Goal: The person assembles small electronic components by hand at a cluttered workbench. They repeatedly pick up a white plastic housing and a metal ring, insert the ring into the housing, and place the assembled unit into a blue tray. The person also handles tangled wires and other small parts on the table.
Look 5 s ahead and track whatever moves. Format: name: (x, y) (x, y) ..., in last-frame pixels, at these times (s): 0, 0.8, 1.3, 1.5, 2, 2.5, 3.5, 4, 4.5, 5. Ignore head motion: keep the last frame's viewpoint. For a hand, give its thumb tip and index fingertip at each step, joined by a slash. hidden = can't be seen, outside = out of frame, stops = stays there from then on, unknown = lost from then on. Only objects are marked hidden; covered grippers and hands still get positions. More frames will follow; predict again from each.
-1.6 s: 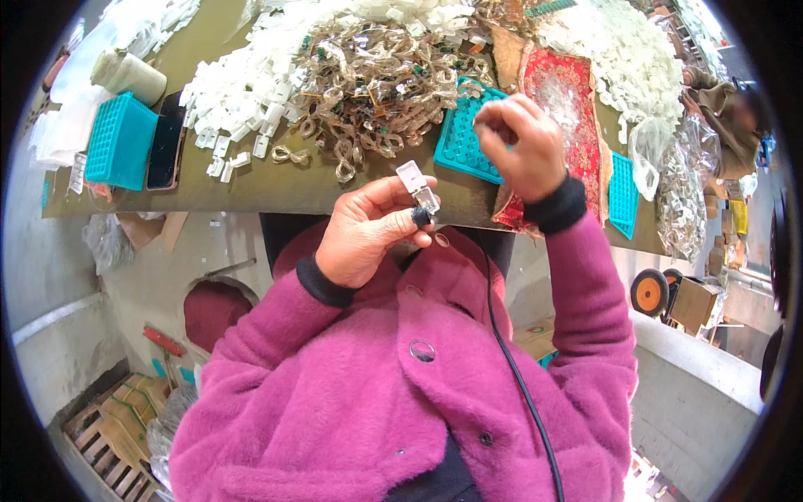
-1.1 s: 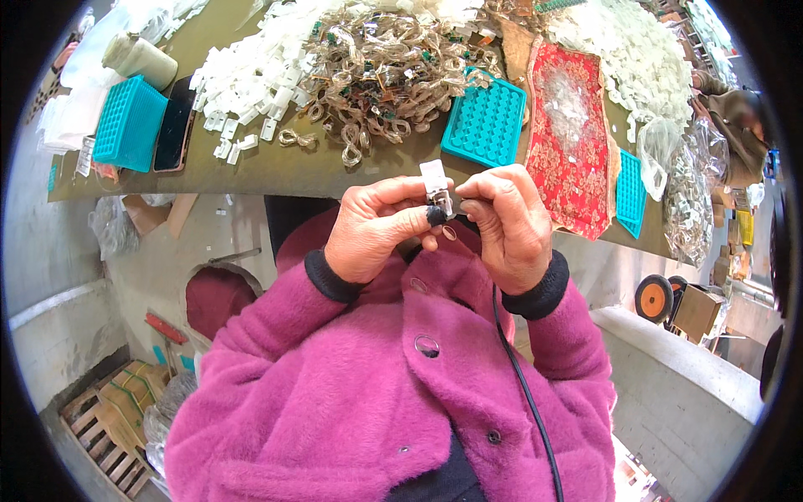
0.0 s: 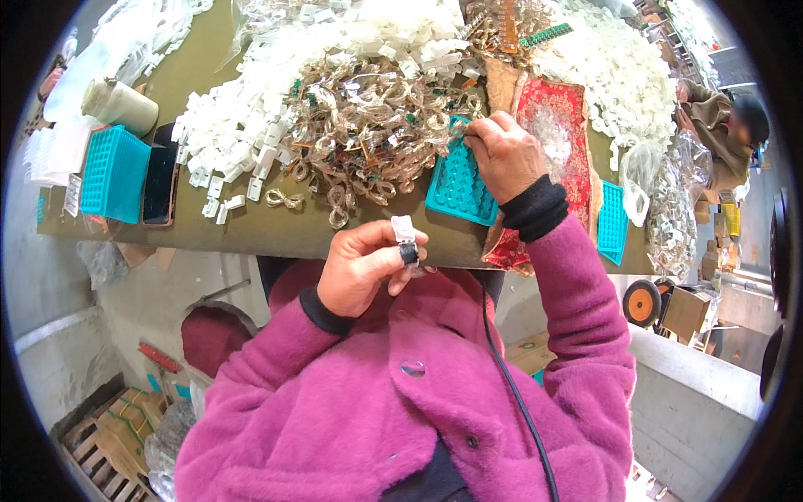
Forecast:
white plastic housing with coiled wire: (405, 238) (407, 253) (415, 276) (411, 275) (407, 272) (400, 287) (473, 290) (472, 267) (469, 264) (448, 277)
left hand: (403, 254)/(420, 237) (409, 273)/(410, 236) (398, 282)/(412, 264) (398, 288)/(413, 269) (409, 290)/(420, 260) (399, 297)/(406, 266) (461, 301)/(480, 280) (462, 282)/(465, 261) (456, 268)/(458, 244) (424, 274)/(445, 255)
right hand: (470, 138)/(475, 136) (430, 262)/(422, 262) (432, 280)/(430, 291) (421, 281)/(425, 292) (426, 279)/(417, 270) (414, 295)/(408, 305) (476, 297)/(470, 303) (546, 232)/(555, 228) (517, 262)/(518, 255) (463, 279)/(468, 272)

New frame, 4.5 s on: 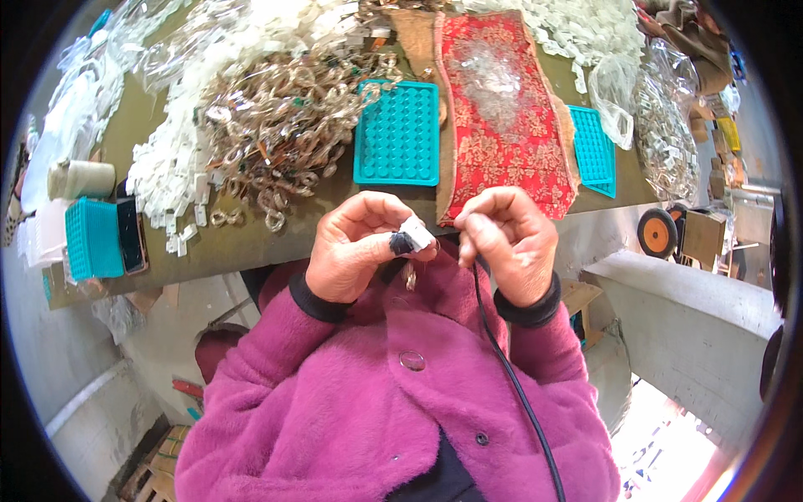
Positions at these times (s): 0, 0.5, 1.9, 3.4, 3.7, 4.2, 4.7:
white plastic housing with coiled wire: (417, 235) (391, 255) (255, 206) hidden hidden hidden (360, 248)
left hand: (400, 242)/(400, 216) (361, 258)/(384, 232) (243, 218)/(256, 180) (370, 43)/(391, 46) (434, 71)/(432, 74) outside (332, 243)/(359, 234)
right hand: (473, 219)/(473, 212) (408, 253)/(412, 245) (464, 166)/(463, 161) (446, 179)/(448, 172) (442, 180)/(445, 173) (441, 179)/(446, 170) (363, 271)/(351, 194)

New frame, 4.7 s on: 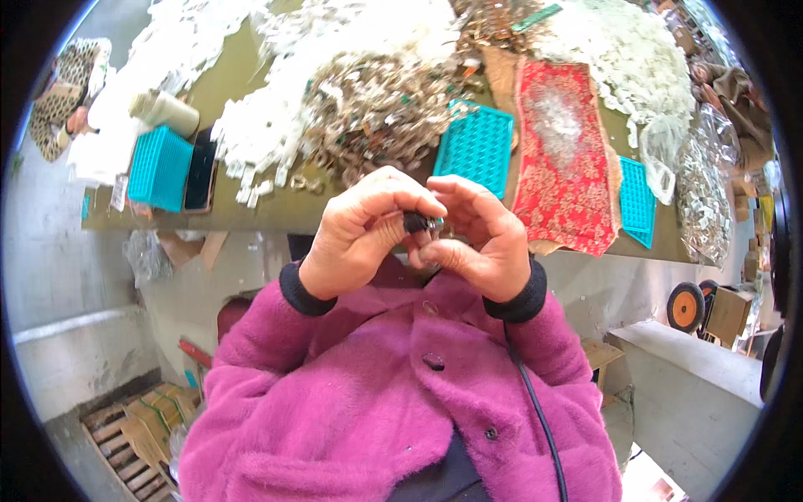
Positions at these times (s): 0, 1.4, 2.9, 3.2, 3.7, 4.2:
white plastic housing with coiled wire: (433, 227) (382, 257) (378, 247) (381, 249) stops
left hand: (411, 216)/(438, 212) (362, 261)/(368, 250) (385, 264)/(380, 232) (389, 266)/(381, 235) (392, 264)/(382, 234) (393, 260)/(387, 229)
right hand: (429, 251)/(435, 181) (401, 258)/(400, 248) (402, 257)/(404, 241) (402, 258)/(400, 243) (407, 256)/(403, 244) (414, 258)/(410, 248)

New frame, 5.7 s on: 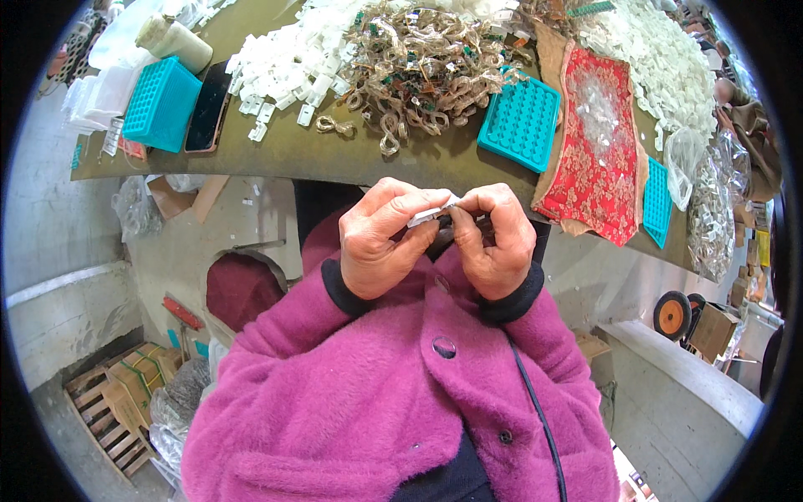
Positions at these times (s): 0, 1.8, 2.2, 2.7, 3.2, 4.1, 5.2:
white plastic housing with coiled wire: (434, 212) (383, 171) (379, 175) (461, 112) (449, 139) (477, 178) (455, 169)
left hand: (428, 217)/(442, 194) (382, 180)/(396, 159) (379, 191)/(399, 171) (459, 133)/(479, 117) (449, 158)/(467, 142) (465, 195)/(479, 166) (451, 181)/(469, 170)
right hand: (456, 211)/(468, 202) (508, 161)/(515, 146) (526, 171)/(529, 160) (540, 115)/(546, 105) (521, 87)/(517, 80) (490, 191)/(485, 190) (537, 116)/(541, 109)

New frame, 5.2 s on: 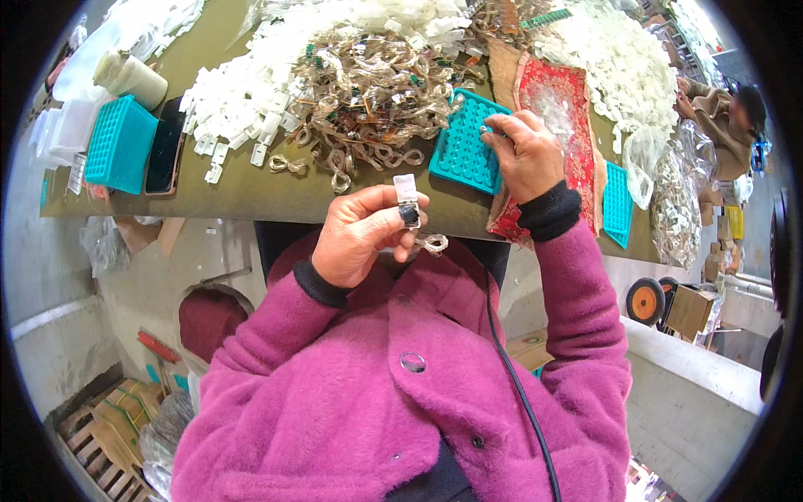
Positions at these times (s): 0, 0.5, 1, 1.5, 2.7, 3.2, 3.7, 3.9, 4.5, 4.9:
white plastic housing with coiled wire: (408, 201) (418, 191) (429, 223) (428, 227) (461, 237) (452, 244) (466, 252) (468, 255) (456, 227) (452, 219)
small silver button cell: (486, 131) (435, 210) hidden hidden hidden hidden hidden hidden hidden hidden
left hand: (404, 214)/(422, 199) (420, 221)/(425, 181) (418, 245)/(432, 216) (418, 243)/(440, 227) (465, 258)/(465, 244) (449, 250)/(457, 224) (448, 255)/(469, 238) (453, 258)/(470, 239) (449, 235)/(456, 211) (445, 231)/(441, 202)
right hand: (489, 135)/(494, 129) (447, 215)/(443, 213) (441, 230)/(442, 247) (446, 244)/(452, 225) (470, 247)/(452, 250) (465, 253)/(453, 267) (480, 257)/(470, 267) (478, 255)/(472, 263) (512, 181)/(513, 173) (517, 186)/(519, 182)

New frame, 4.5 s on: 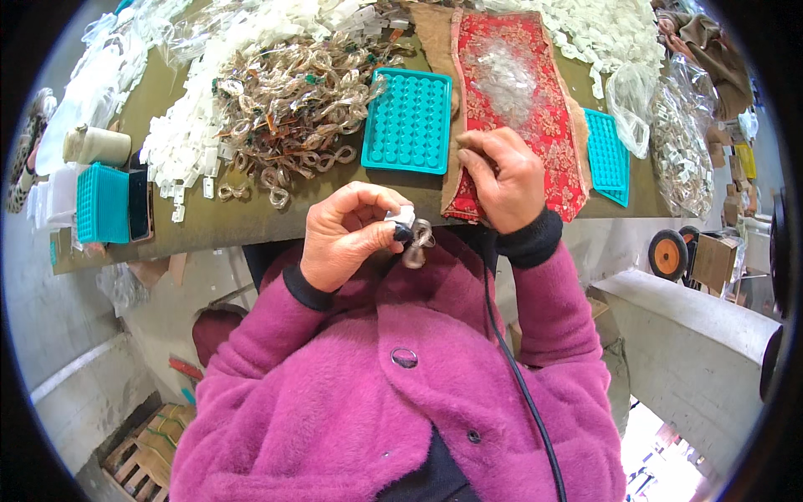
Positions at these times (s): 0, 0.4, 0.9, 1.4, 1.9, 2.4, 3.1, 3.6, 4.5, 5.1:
white plastic housing with coiled wire: (403, 220) (391, 213) (377, 220) (377, 229) (357, 240) (378, 236) (373, 156) (360, 156) (371, 181) (375, 195)
empty teal battery tray: (408, 120) (408, 120) (408, 120) (408, 120) (408, 120) (408, 120) (417, 111) (606, 138) (617, 165) (620, 169)
left hand: (397, 230)/(399, 203) (384, 228)/(378, 196) (356, 224)/(366, 200) (345, 230)/(369, 208) (335, 231)/(356, 217) (352, 234)/(374, 213) (356, 162)/(382, 135) (339, 156)/(364, 131) (356, 173)/(377, 157) (357, 192)/(386, 173)
right hand: (464, 154)/(465, 145) (474, 158)/(476, 153) (421, 205)/(421, 193) (390, 229)/(396, 216) (371, 241)/(379, 240) (391, 233)/(395, 223) (455, 164)/(449, 143) (625, 184)/(630, 180) (601, 174)/(629, 172) (598, 169)/(627, 181)

